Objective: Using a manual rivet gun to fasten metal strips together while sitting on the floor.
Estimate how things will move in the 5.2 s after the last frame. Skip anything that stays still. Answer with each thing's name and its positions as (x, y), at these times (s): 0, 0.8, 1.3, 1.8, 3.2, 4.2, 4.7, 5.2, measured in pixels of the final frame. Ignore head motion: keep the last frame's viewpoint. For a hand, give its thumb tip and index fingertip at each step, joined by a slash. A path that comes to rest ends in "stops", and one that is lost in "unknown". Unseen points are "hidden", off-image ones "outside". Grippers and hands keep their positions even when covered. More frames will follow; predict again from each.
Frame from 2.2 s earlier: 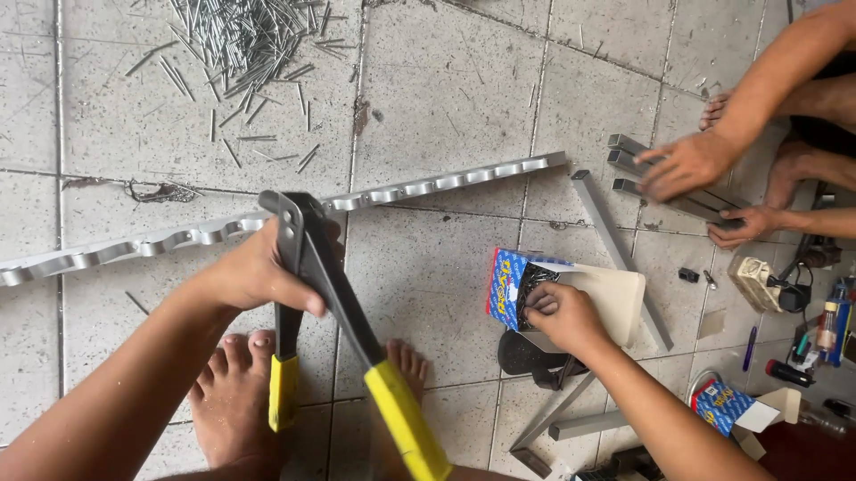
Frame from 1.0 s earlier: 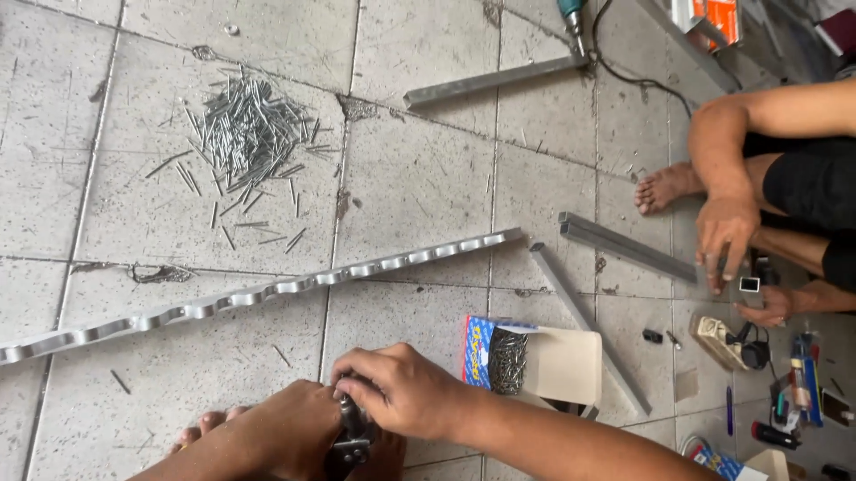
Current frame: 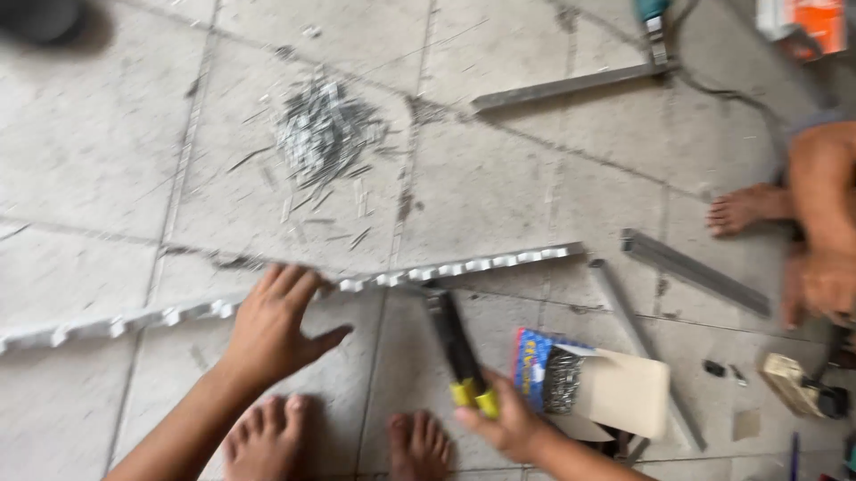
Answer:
black rivet gun with yellow grips: (455, 345) (433, 339) (437, 319) (429, 323) (427, 334) (424, 328) (458, 341) (420, 402)
long aluminium bar with wavy strip: (288, 297) (291, 314) (342, 304) stops
left hand: (348, 327)/(329, 288) (363, 299)/(367, 287) (395, 362)/(391, 347) (398, 272)/(435, 303) (391, 290)/(430, 317) (396, 283)/(436, 316) (468, 368)/(461, 324) (421, 436)/(424, 385)
right hand: (462, 414)/(459, 391) (453, 386)/(445, 380) (467, 363)/(485, 357) (454, 379)/(470, 372) (447, 388)/(463, 371) (436, 373)/(454, 386) (498, 425)/(500, 429) (565, 399)/(567, 380)

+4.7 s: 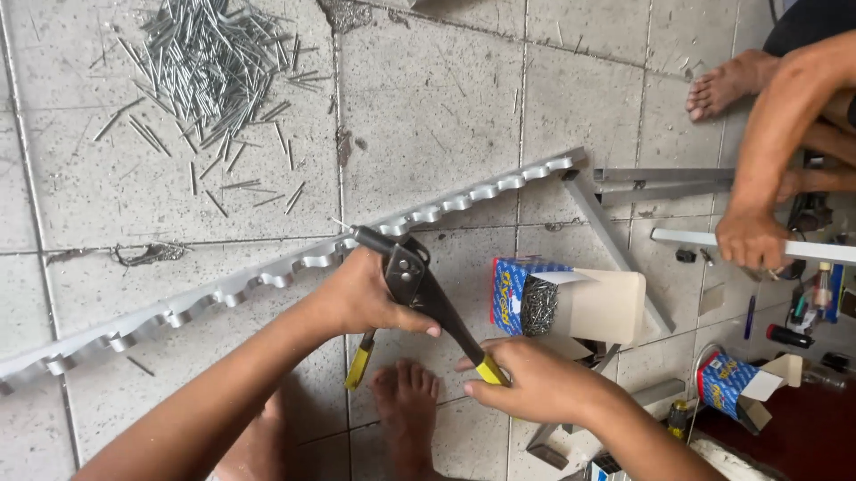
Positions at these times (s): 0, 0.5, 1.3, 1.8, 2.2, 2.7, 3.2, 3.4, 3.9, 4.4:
black rivet gun with yellow grips: (421, 301) (387, 376) (401, 401) (410, 391) (414, 402) (413, 395) (356, 333) (377, 327) (372, 310) (374, 304)
small silver rivet: hidden hidden (498, 335) (420, 365) (418, 374) (412, 352) hidden hidden hidden hidden
left hand: (435, 335)/(422, 282) (393, 412)/(389, 356) (387, 435)/(384, 398) (385, 420)/(380, 384) (388, 420)/(385, 399) (379, 426)/(379, 396) (353, 291)/(349, 287) (386, 326)/(371, 304) (322, 343)/(281, 288) (329, 353)/(275, 285)
right hand: (474, 385)/(476, 379) (539, 319)/(541, 299) (511, 329)/(506, 328) (435, 360)/(423, 353) (415, 370)/(415, 361) (410, 351)/(410, 347) (411, 456)/(378, 403) (405, 410)/(396, 397) (394, 371)/(413, 374) (405, 331)/(422, 323)

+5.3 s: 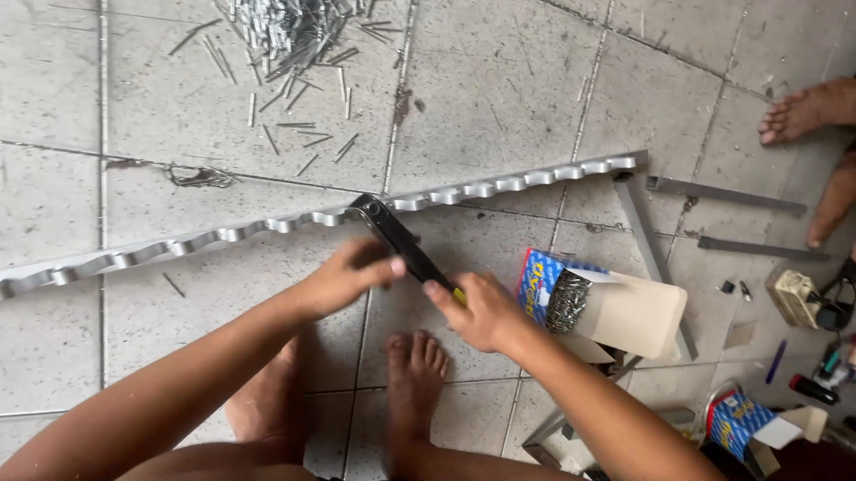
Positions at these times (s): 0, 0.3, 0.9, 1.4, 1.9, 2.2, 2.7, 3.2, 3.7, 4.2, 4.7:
black rivet gun with yellow grips: (408, 250) (402, 260) (403, 267) (408, 276) (410, 266) (409, 268) (400, 258) (435, 300) (452, 342) (407, 322) (396, 330)
left hand: (412, 265)/(406, 253) (342, 204)/(401, 237) (345, 203)/(397, 236) (344, 212)/(399, 245) (355, 200)/(408, 237) (354, 204)/(404, 238) (359, 193)/(405, 230) (469, 319)/(446, 276) (449, 378)/(461, 320) (404, 344)/(402, 299) (386, 370)/(383, 320)
right hand: (430, 290)/(450, 316) (414, 299)/(433, 314) (413, 335)/(433, 315) (445, 350)/(441, 308) (442, 340)/(460, 327) (421, 349)/(432, 317) (408, 313)/(423, 314) (425, 371)/(431, 356) (497, 445)/(488, 393) (558, 288)/(555, 275) (559, 284)/(563, 283)

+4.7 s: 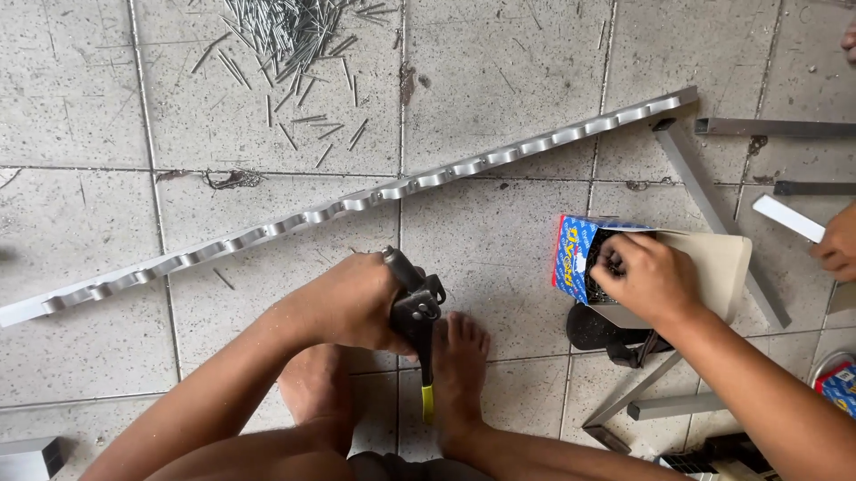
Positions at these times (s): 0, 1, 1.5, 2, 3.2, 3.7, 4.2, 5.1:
black rivet gun with yellow grips: (419, 318) (457, 335) (429, 276) (427, 254) (451, 245) (461, 255) (450, 251) (467, 265)
left hand: (411, 357)/(407, 309) (438, 377)/(431, 334) (427, 224)/(427, 234) (384, 221)/(409, 250) (405, 231)/(442, 286) (424, 230)/(446, 270) (443, 242)/(455, 232) (445, 238)/(456, 239)
right hand: (607, 261)/(611, 259) (464, 285)/(452, 270) (440, 354)/(430, 334) (467, 311)/(474, 255) (506, 284)/(497, 252) (485, 307)/(503, 278) (483, 291)/(495, 278) (516, 329)/(526, 296)

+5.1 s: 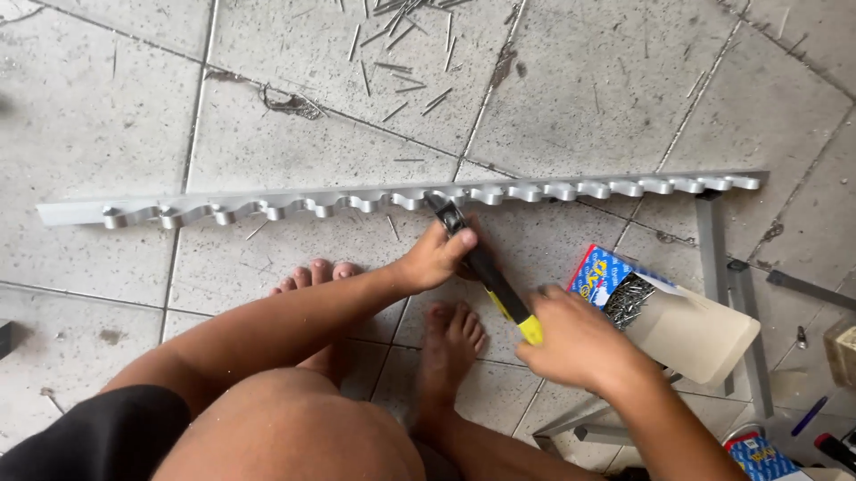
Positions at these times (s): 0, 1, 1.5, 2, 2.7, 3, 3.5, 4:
black rivet gun with yellow grips: (487, 271) (484, 277) (474, 264) (472, 267) (507, 313) (504, 321) (512, 314) (533, 296)
left hand: (477, 239)/(482, 242) (471, 246)/(484, 251) (486, 257)/(484, 247) (492, 264)/(488, 251) (497, 330)/(521, 270) (484, 350)/(528, 277) (484, 370)/(525, 301) (523, 352)/(500, 301)
right hand: (520, 345)/(531, 316) (485, 351)/(499, 311) (479, 298)/(504, 313) (480, 318)/(502, 323) (543, 475)/(526, 408) (633, 343)/(630, 331) (611, 323)/(613, 315) (670, 275)/(662, 230)

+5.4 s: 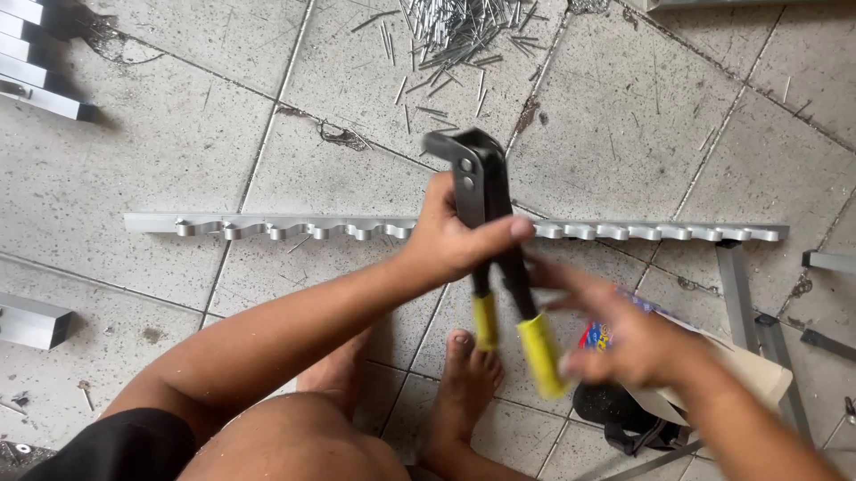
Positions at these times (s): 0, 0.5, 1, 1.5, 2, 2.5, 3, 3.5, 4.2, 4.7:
black rivet gun with yellow grips: (495, 254) (539, 317) (519, 296) (513, 299) (525, 294) (519, 268) (506, 262) (492, 261) (487, 278) (490, 288)
long aluminium bar with wavy strip: (452, 228) (466, 236) (467, 221) (463, 225) (460, 224) (459, 205) (444, 196) (445, 204) stops
left hand: (523, 228)/(503, 219) (413, 248)/(401, 210) (443, 226)/(433, 208) (448, 231)/(428, 211) (441, 220)/(425, 210) (433, 204)/(435, 187) (422, 206)/(424, 181) (491, 205)/(526, 233) (459, 207)/(500, 258) (486, 221)/(495, 262)
right hand: (566, 368)/(522, 257) (543, 405)/(525, 357) (538, 352)/(516, 324) (533, 356)/(508, 345) (554, 347)/(535, 345) (537, 309)/(534, 320) (519, 305)/(519, 308) (500, 314)/(517, 321) (484, 346)/(497, 327) (511, 373)/(509, 328)

